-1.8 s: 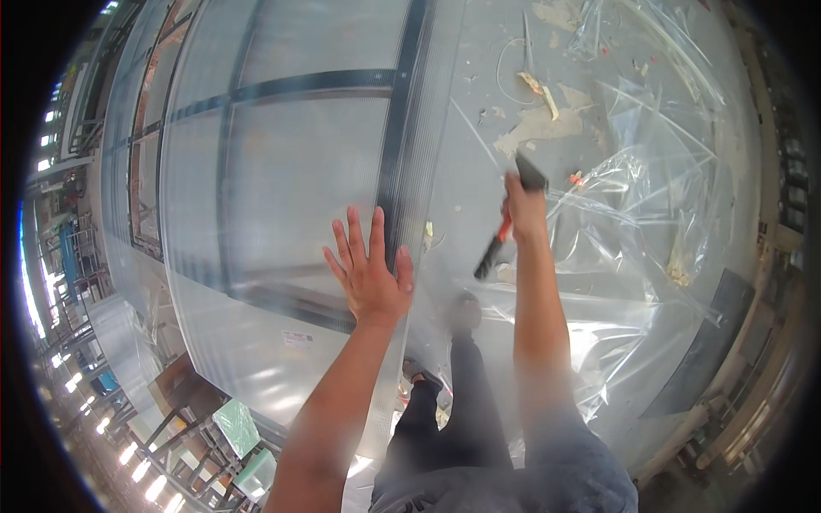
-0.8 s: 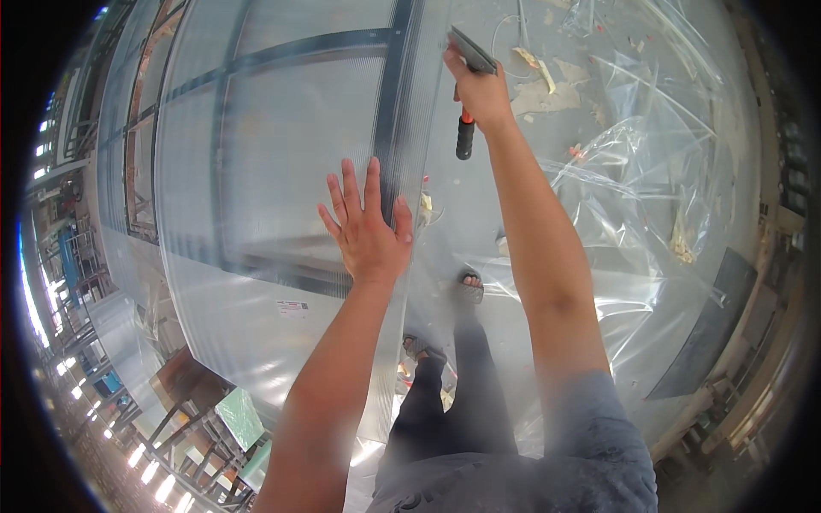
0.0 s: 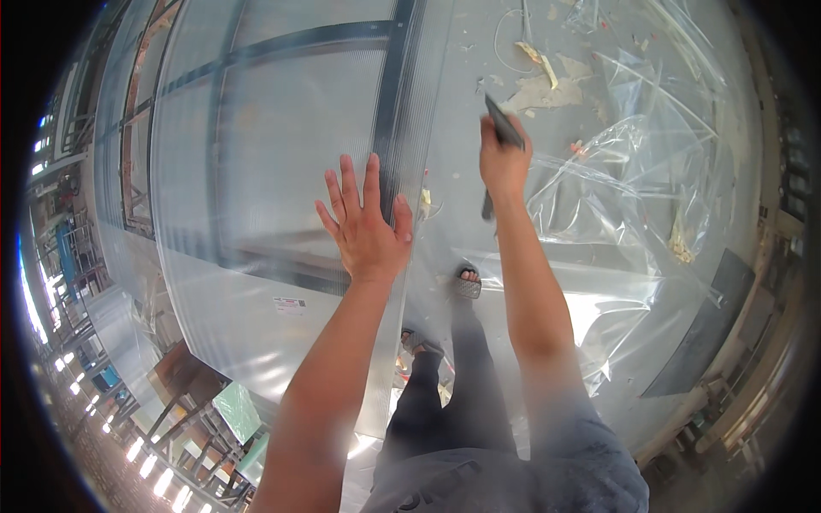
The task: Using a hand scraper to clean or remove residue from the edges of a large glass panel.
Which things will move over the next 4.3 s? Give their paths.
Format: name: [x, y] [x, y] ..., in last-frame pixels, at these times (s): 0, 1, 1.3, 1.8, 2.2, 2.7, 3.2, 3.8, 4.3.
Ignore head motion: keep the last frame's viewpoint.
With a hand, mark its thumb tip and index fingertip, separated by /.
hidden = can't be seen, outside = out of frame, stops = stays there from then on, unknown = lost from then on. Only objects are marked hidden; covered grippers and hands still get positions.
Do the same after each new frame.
hand scraper with red and black handle: [498, 154] [447, 402] [425, 415] [415, 408] [419, 408] [414, 404] [423, 403] [412, 380] [414, 372]
right hand: [485, 118]/[488, 117] [442, 373]/[439, 378] [425, 384]/[418, 388] [412, 372]/[406, 379] [413, 371]/[408, 381] [410, 371]/[404, 379] [414, 380]/[419, 392] [405, 368]/[410, 382] [403, 355]/[404, 367]

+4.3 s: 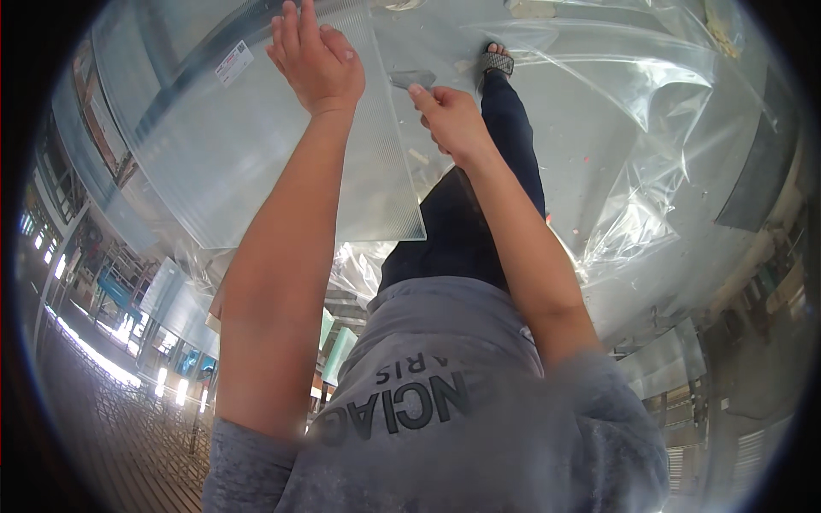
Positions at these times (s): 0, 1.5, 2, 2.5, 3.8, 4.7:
hand scraper with red and black handle: [435, 113] [583, 6] [495, 91] [440, 90] outside hidden
left hand: [327, 34]/[308, 2] [329, 40]/[312, 9] [327, 34]/[311, 5] [336, 30]/[312, 0] [339, 51]/[322, 12] [341, 54]/[325, 18]
right hand: [409, 87]/[420, 112] outside [458, 77]/[464, 70] [407, 75]/[404, 51] outside unknown

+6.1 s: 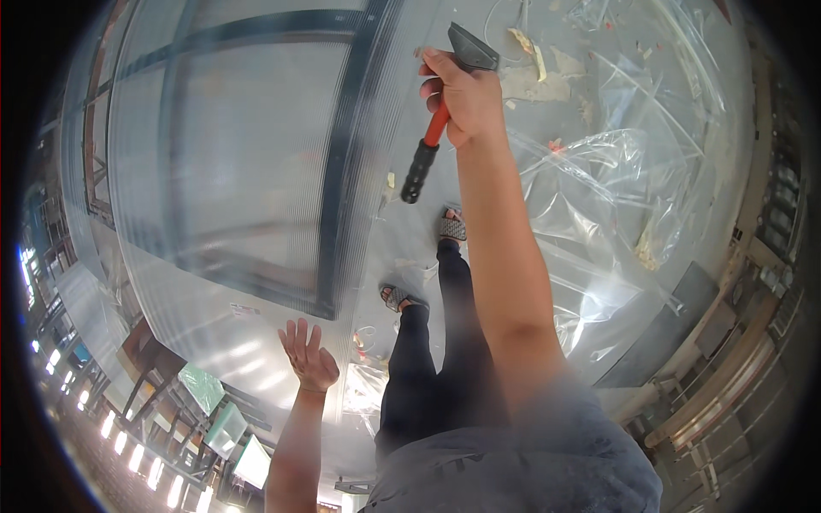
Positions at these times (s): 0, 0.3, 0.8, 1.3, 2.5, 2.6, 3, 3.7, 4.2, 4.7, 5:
hand scraper with red and black handle: [443, 113] [443, 103] [452, 277] [390, 385] [382, 380] [383, 381] [399, 348] [403, 336] [402, 334] [396, 341] [406, 276]
left hand: [321, 349]/[315, 326] [321, 349]/[314, 326] [322, 343]/[317, 319] [321, 333]/[317, 314] [323, 334]/[319, 313] [323, 335]/[319, 313] [322, 334]/[317, 311] [320, 346]/[308, 322] [322, 305]/[301, 282] [324, 302]/[307, 278] [323, 298]/[306, 273]
right hand: [429, 50]/[422, 57] [428, 55]/[431, 71] [444, 231]/[441, 240] [378, 349]/[376, 361] [371, 338]/[371, 355] [372, 337]/[371, 354] [383, 295]/[382, 315] [383, 282]/[384, 303] [383, 279]/[383, 299] [385, 283]/[385, 306] [404, 213]/[397, 240]

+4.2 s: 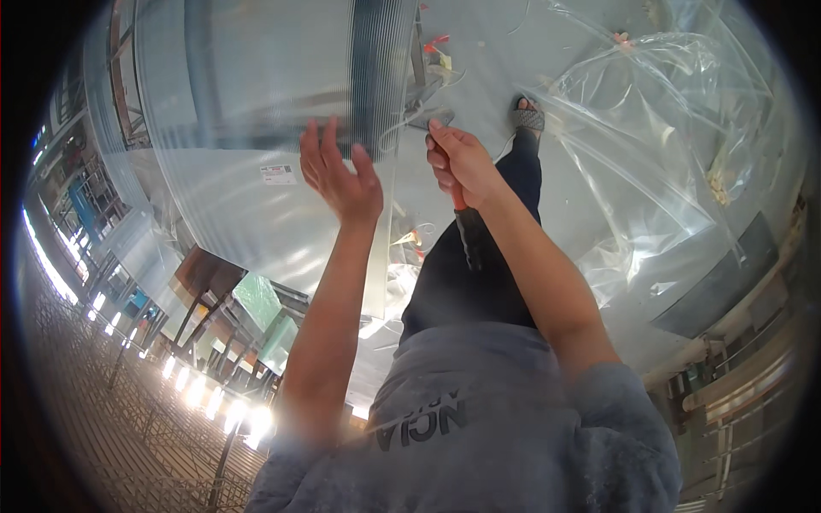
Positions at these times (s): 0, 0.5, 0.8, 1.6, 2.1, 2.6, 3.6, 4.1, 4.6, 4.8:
hand scraper with red and black handle: [455, 190] [447, 198] [457, 115] outside [463, 93] [462, 71] [478, 113] [482, 33] [459, 60] [438, 36]
right hand: [431, 124]/[433, 148] [434, 127]/[435, 155] [451, 45]/[445, 73] unknown

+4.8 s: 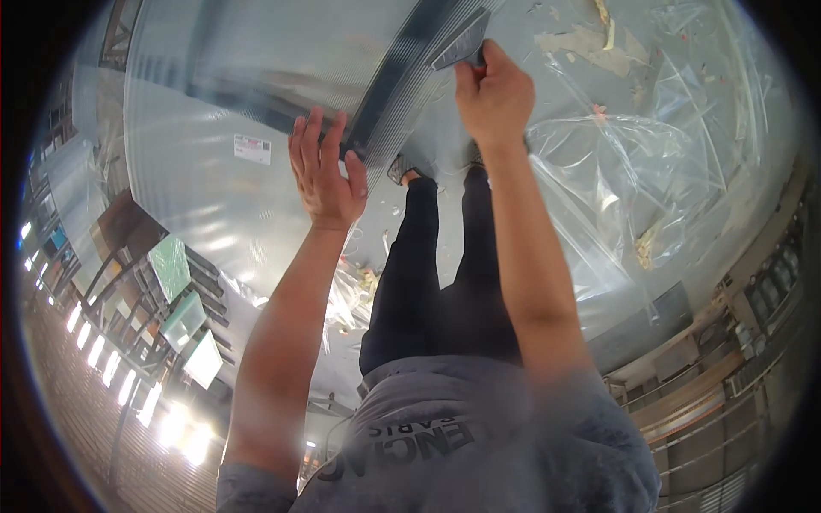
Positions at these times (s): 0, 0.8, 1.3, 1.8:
hand scraper with red and black handle: [470, 71] [444, 199] [419, 192] [425, 169]
right hand: [459, 58]/[473, 64] [433, 153]/[430, 157] [399, 167]/[407, 161] [420, 114]/[413, 121]

